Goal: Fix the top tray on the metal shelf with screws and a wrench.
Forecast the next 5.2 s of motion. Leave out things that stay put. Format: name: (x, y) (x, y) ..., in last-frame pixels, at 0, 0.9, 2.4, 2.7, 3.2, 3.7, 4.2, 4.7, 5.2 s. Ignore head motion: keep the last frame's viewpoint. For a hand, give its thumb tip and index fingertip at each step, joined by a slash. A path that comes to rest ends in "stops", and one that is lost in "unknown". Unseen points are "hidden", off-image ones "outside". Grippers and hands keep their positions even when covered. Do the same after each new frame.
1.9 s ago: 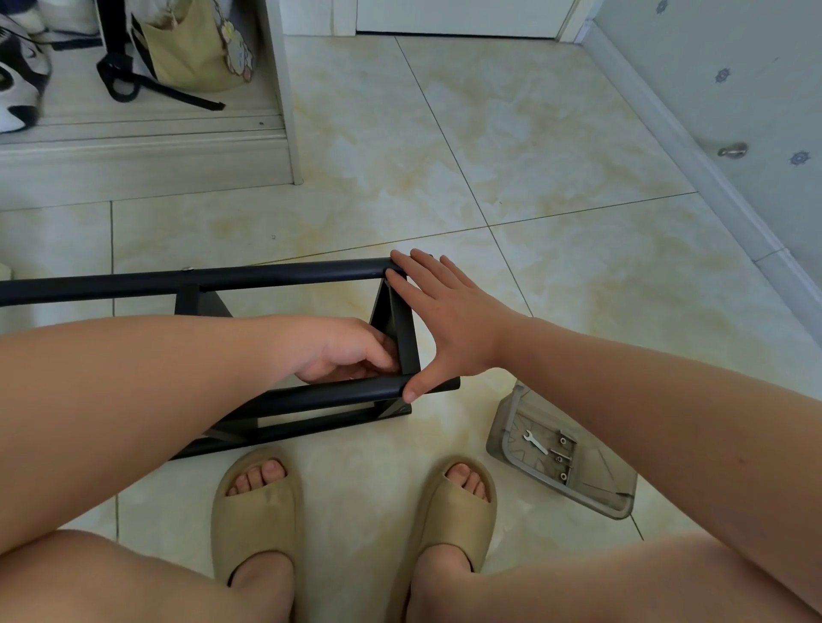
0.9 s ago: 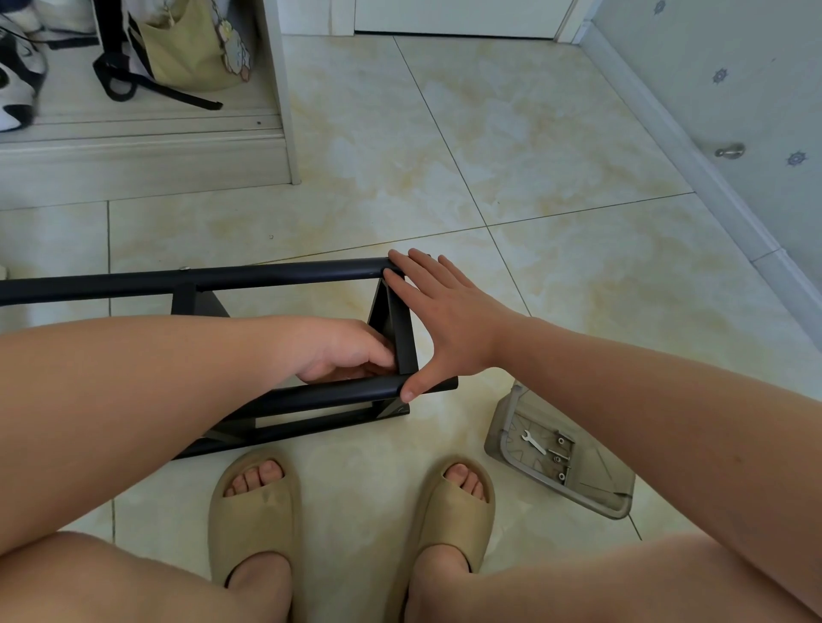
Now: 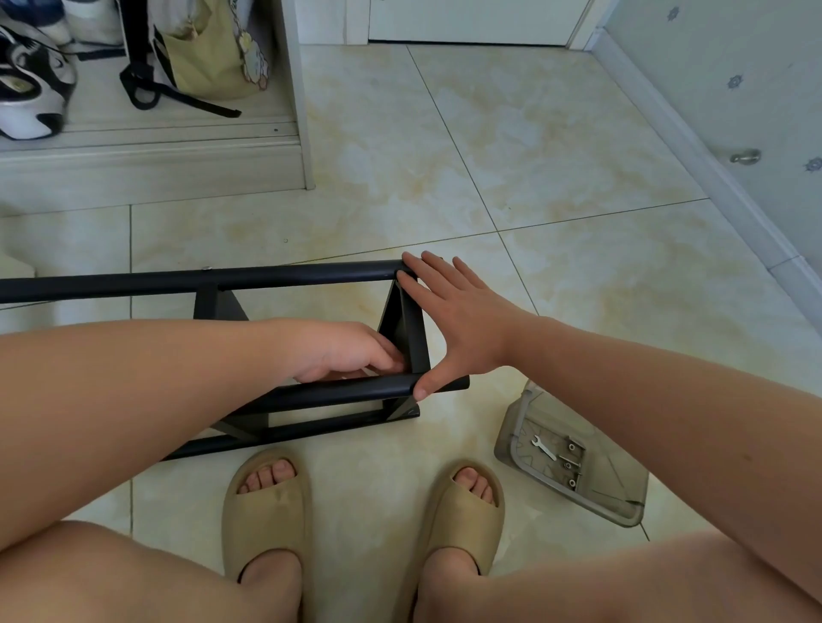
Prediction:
black metal shelf: (218, 308) (241, 368) (263, 329) (263, 329) (263, 329) (263, 329) (263, 329) (260, 311) (259, 322)
long silver screw: (569, 461) (569, 461) (569, 461) (569, 461) (564, 444) (558, 423) (550, 399) (467, 381) (440, 383)
left hand: (402, 371)/(411, 374) (319, 299)/(313, 296) (430, 311)/(432, 281) (509, 419)/(522, 396) (516, 468)/(503, 449) (518, 468)/(505, 449) (488, 388)/(486, 377) (429, 349)/(420, 369) (426, 356)/(419, 376)
right hand: (410, 396)/(403, 268) (404, 349)/(390, 256) (479, 335)/(478, 290) (560, 418)/(557, 395) (579, 456)/(570, 449) (571, 455)/(567, 451) (547, 404)/(546, 400) (463, 390)/(462, 372) (446, 395)/(447, 385)

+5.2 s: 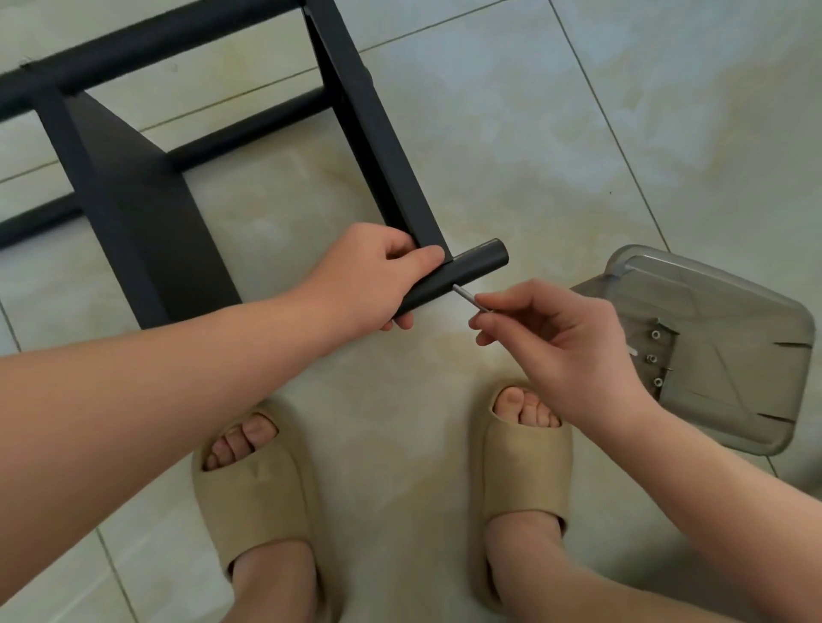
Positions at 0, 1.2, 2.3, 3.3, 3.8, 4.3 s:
black metal shelf: (148, 225) (146, 219) (131, 216) (295, 273) stops
long silver screw: (469, 298) (451, 290) (446, 281) (417, 274) stops
small silver nut: (675, 339) (675, 339) (675, 339) (675, 339) (674, 306) (673, 264)
left hand: (438, 245)/(429, 282) (437, 247)/(424, 282) (432, 241)/(415, 266) (607, 418)/(611, 370) (599, 406)/(581, 386) (598, 254)/(601, 265)
right hand: (481, 316)/(482, 302) (456, 295)/(461, 301) (450, 272)/(449, 244) (697, 328)/(680, 310) (667, 340)/(659, 341) (668, 265)/(673, 268)

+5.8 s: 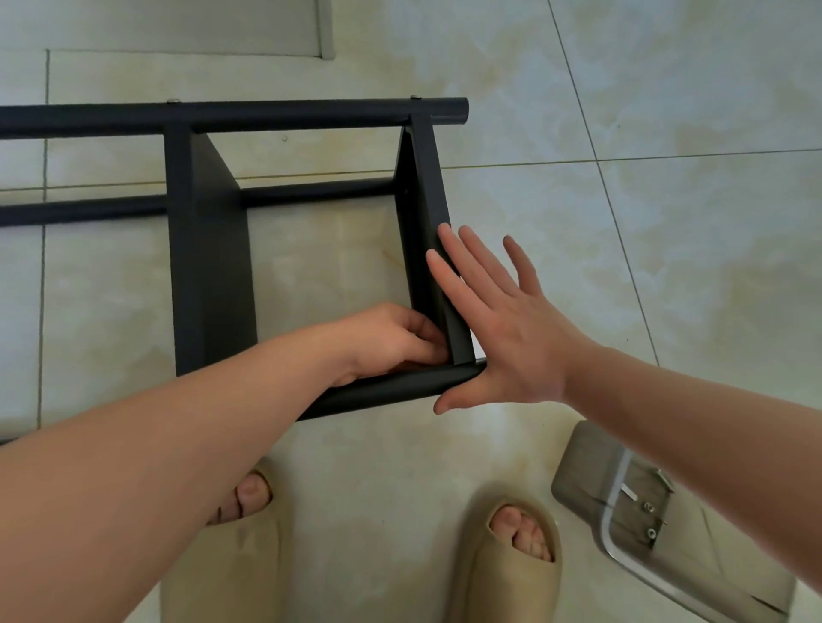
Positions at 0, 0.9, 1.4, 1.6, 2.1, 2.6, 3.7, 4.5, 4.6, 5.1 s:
right hand: (427, 404)/(433, 252) (425, 395)/(434, 252) (426, 395)/(434, 253) (424, 395)/(435, 254) (424, 394)/(435, 255) (425, 394)/(433, 254) (426, 394)/(432, 254) (425, 389)/(430, 258) (425, 391)/(428, 261) (424, 392)/(426, 268)

